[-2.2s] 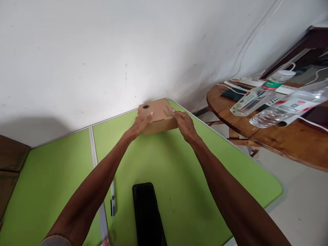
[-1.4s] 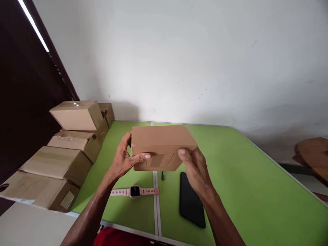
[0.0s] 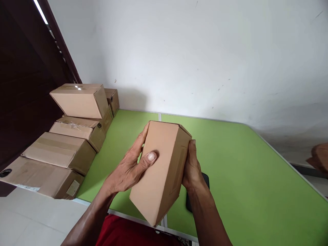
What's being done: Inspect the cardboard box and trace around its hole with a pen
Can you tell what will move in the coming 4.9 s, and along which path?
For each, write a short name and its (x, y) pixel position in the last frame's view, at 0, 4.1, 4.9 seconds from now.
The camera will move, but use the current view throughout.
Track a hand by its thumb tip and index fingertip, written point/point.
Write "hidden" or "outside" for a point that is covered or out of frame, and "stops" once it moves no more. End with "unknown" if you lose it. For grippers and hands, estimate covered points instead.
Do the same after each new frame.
brown cardboard box with black-rimmed hole and printed text: (161, 169) (142, 149) (157, 151)
left hand: (155, 151)/(149, 123) (108, 135)/(124, 133) (121, 142)/(127, 137)
right hand: (191, 136)/(168, 142) (165, 156)/(171, 143) (192, 143)/(179, 140)

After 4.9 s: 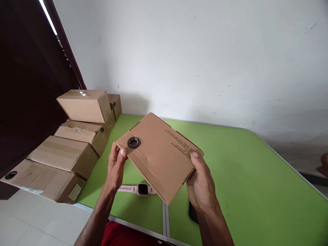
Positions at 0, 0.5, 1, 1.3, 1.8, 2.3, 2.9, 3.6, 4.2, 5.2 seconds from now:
brown cardboard box with black-rimmed hole and printed text: (159, 156) (146, 147) (160, 168) (156, 172) (149, 179) (143, 182) (135, 179) (138, 176) (115, 151) (138, 172)
translucent pen with black grip: hidden hidden hidden hidden hidden hidden hidden hidden (172, 159) (186, 164)
left hand: (123, 147)/(129, 142) (138, 153)/(117, 130) (147, 168)/(137, 138) (150, 174)/(142, 142) (146, 163)/(143, 146) (137, 163)/(141, 146) (128, 160)/(131, 149) (134, 173)/(131, 154) (102, 148)/(102, 143) (126, 161)/(121, 158)
right hand: (193, 149)/(180, 146) (171, 162)/(163, 151) (167, 156)/(183, 143) (158, 157)/(174, 139) (152, 158)/(162, 164) (143, 163)/(154, 163) (138, 158)/(144, 155) (141, 153)/(146, 153) (162, 176)/(160, 178) (192, 158)/(187, 158)

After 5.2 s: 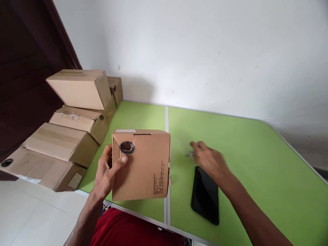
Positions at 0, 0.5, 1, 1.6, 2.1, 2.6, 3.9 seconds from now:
brown cardboard box with black-rimmed hole and printed text: (140, 165) (171, 215) (172, 216) (172, 217) (173, 216) (175, 215) (171, 212)
translucent pen with black grip: (191, 155) (224, 245) (209, 241) outside outside outside (213, 231)
left hand: (127, 154)/(122, 149) (158, 198)/(146, 163) (159, 202)/(145, 159) (159, 200)/(147, 160) (157, 198)/(147, 161) (157, 197)/(147, 159) (156, 197)/(144, 159)
right hand: (199, 149)/(193, 149) (179, 205)/(173, 196) (172, 204)/(174, 198) (171, 210)/(167, 210) (181, 210)/(180, 216) (191, 201)/(192, 204) (172, 192)/(173, 190)

